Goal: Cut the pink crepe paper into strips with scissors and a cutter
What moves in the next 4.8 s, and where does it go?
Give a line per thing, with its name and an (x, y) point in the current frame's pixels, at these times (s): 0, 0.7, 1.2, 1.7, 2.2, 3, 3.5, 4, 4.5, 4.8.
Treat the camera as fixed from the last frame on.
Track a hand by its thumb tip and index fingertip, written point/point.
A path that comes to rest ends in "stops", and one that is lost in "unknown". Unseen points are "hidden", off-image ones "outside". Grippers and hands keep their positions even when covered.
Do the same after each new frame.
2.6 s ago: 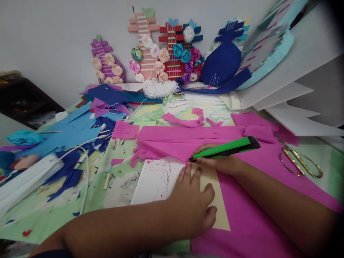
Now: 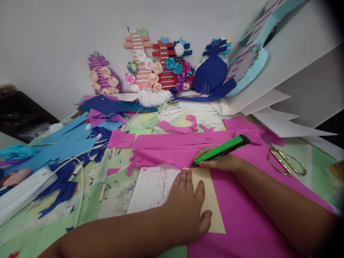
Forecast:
green and black utility cutter: (221, 150) (223, 150) (223, 150) (224, 149) (225, 146) stops

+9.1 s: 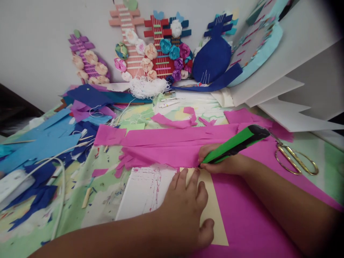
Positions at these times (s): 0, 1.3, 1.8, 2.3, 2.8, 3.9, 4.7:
green and black utility cutter: (234, 145) (231, 143) (236, 135) (232, 144) (236, 135) (240, 131) (231, 137)
right hand: (203, 166)/(201, 163) (202, 166)/(201, 163) (205, 162)/(205, 157) (203, 166)/(202, 163) (206, 161)/(206, 158) (207, 154)/(206, 149) (202, 161)/(203, 161)

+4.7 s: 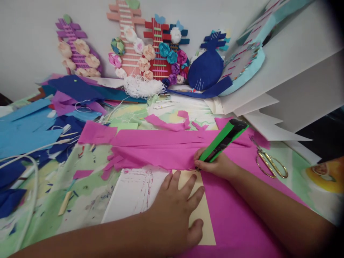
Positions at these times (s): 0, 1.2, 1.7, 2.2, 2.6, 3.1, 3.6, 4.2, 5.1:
green and black utility cutter: (221, 142) (227, 147) (230, 142) (224, 149) (227, 146) (232, 146) (230, 143) (223, 153) (225, 149)
right hand: (194, 164)/(195, 164) (196, 169)/(194, 167) (199, 165)/(198, 164) (195, 172)/(193, 168) (196, 169)/(195, 165) (198, 169)/(196, 164) (198, 167)/(196, 165) (196, 173)/(193, 169) (199, 170)/(197, 167)

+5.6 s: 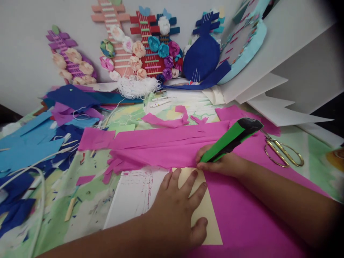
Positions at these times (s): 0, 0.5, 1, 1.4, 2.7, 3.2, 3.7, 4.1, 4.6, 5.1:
green and black utility cutter: (230, 140) (252, 120) (187, 168) (202, 147) hidden hidden (283, 166) (294, 176) (279, 171) (282, 177)
pale yellow rectangular card: (197, 205) (197, 205) (197, 205) (197, 205) (197, 205) (197, 205) (192, 196) (195, 204) (191, 203) (199, 213)
right hand: (198, 168)/(196, 165) (209, 145)/(209, 147) (203, 169)/(199, 169) (214, 155)/(213, 155) unknown

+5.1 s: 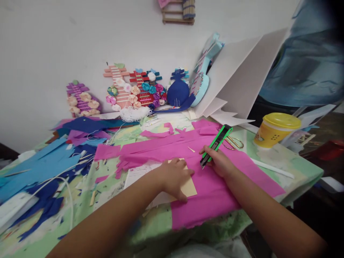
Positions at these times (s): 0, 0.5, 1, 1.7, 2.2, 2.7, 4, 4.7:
green and black utility cutter: (216, 145) (215, 144) (217, 145) (215, 145) (216, 135) (198, 139) (193, 133) (203, 159)
pale yellow rectangular card: (182, 179) (180, 176) (173, 168) (136, 139) (126, 182) stops
left hand: (187, 202)/(192, 173) (192, 203)/(191, 176) (174, 183)/(175, 183) (138, 147)/(143, 139) (180, 190)/(176, 170) (187, 177)/(185, 163) (191, 133)/(194, 128) (207, 150)/(207, 152)
right hand: (203, 146)/(201, 152) (202, 147)/(200, 153) (203, 146)/(201, 153) (203, 148)/(200, 154) (196, 145)/(198, 150) (185, 142)/(185, 150) (182, 153)/(187, 154) (193, 181)/(197, 180)

